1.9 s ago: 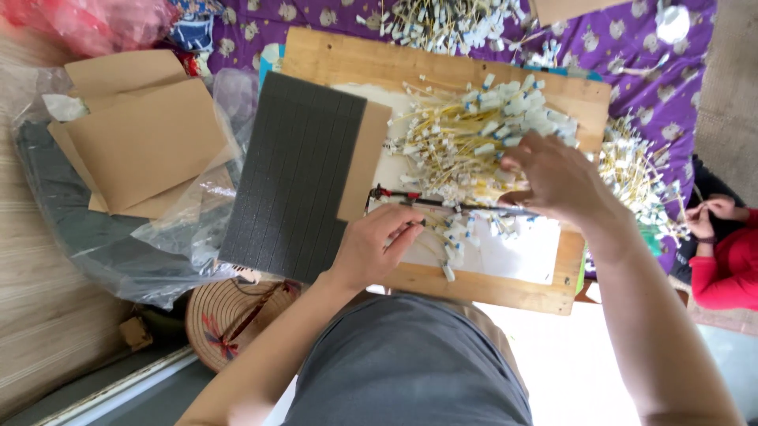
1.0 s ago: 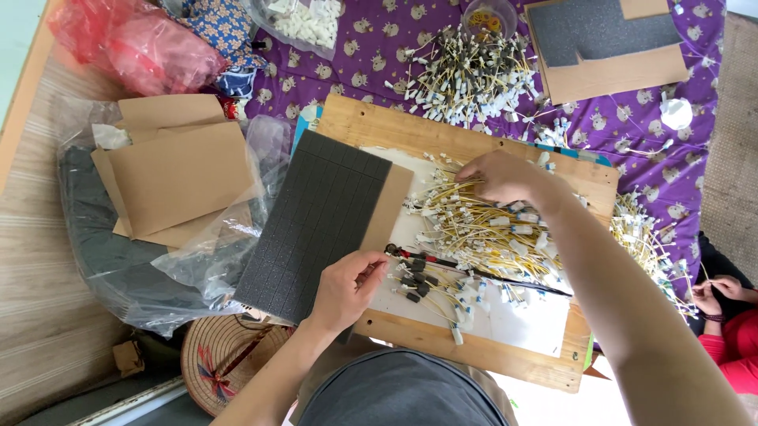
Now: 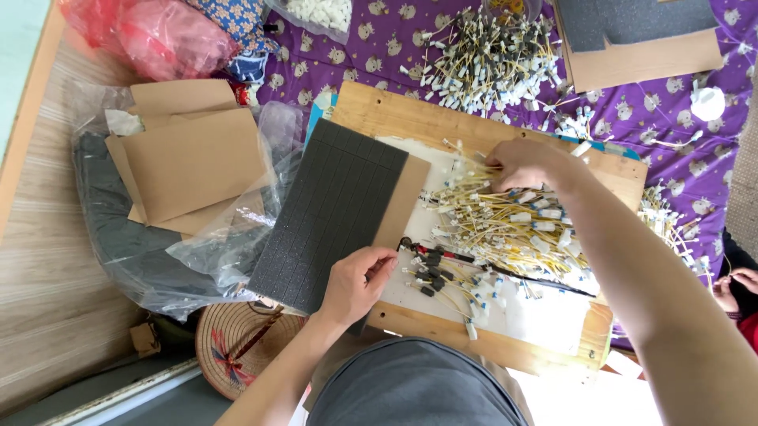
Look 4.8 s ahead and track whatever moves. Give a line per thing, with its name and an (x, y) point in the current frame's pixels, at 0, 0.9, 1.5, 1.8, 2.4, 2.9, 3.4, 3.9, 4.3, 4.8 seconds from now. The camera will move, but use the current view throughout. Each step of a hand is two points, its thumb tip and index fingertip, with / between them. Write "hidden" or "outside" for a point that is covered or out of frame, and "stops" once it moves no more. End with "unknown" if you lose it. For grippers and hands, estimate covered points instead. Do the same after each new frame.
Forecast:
bundle of yellow wires with white connectors: (503, 175) (500, 167) (491, 186) (491, 186) (470, 180) (455, 165) (414, 131) (491, 275) (471, 335) (481, 346)
left hand: (394, 262)/(396, 259) (413, 211)/(417, 204) (466, 201)/(466, 190) (471, 201)/(475, 196) (486, 210)/(454, 203) (460, 171)/(440, 185) (423, 161)/(407, 161) (473, 302)/(472, 275) (461, 346)/(466, 312) (510, 320)/(515, 265)
right hand: (492, 191)/(489, 178) (501, 181)/(500, 177) (486, 213)/(492, 163) (487, 220)/(503, 132) (489, 218)/(493, 164) (479, 217)/(498, 151) (476, 207)/(484, 173) (553, 152)/(508, 118) (473, 307)/(445, 334) (509, 342)/(443, 333)

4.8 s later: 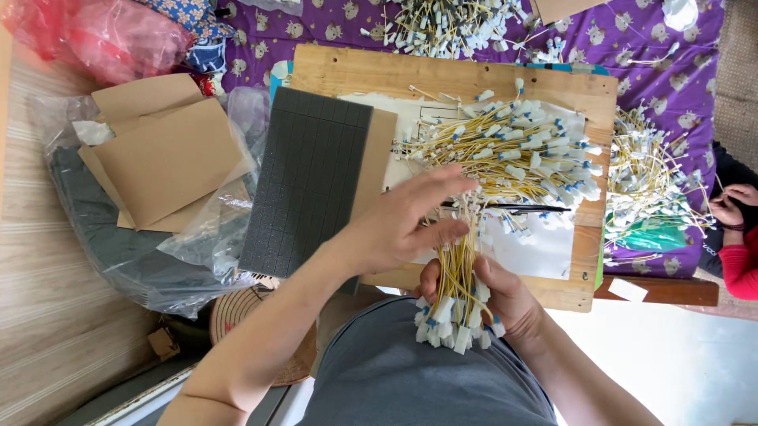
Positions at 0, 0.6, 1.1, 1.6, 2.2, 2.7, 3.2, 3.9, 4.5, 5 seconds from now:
bundle of yellow wires with white connectors: (456, 275) (447, 281) (448, 274) (443, 275) (439, 274) (444, 256) (438, 265) (444, 275) (434, 272) (433, 268)
single yellow wire with white connector: hidden hidden hidden hidden (442, 160) (421, 239) hidden hidden hidden hidden
single yellow wire with white connector: hidden hidden hidden hidden hidden hidden hidden hidden (436, 215) (384, 131)
left hand: (467, 233)/(475, 187) (457, 234)/(447, 225) (455, 199)/(468, 138) (456, 211)/(482, 207) (415, 132)/(416, 129) (433, 221)/(429, 204) (435, 173)/(481, 141) (451, 202)/(463, 201) (435, 174)/(438, 174) (332, 96)/(334, 91)
right hand: (480, 264)/(421, 271) (436, 306)/(410, 274) (436, 278)/(401, 264) (426, 277)/(394, 264) (416, 278)/(389, 267) (431, 234)/(418, 261) (415, 260)/(393, 256) (420, 279)/(401, 266) (406, 284)/(398, 265) (407, 268)/(387, 236)

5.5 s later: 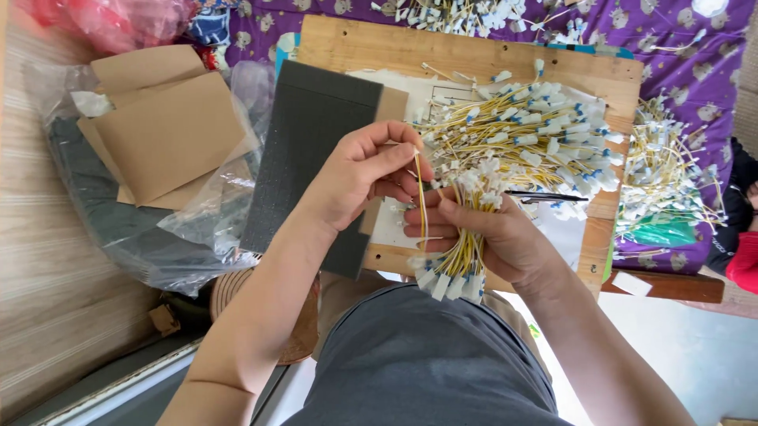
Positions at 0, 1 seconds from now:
single yellow wire with white connector: (423, 211) (418, 166)
left hand: (413, 147)/(421, 146) (383, 112)/(388, 110)
right hand: (440, 204)/(418, 203) (440, 220)/(424, 216)

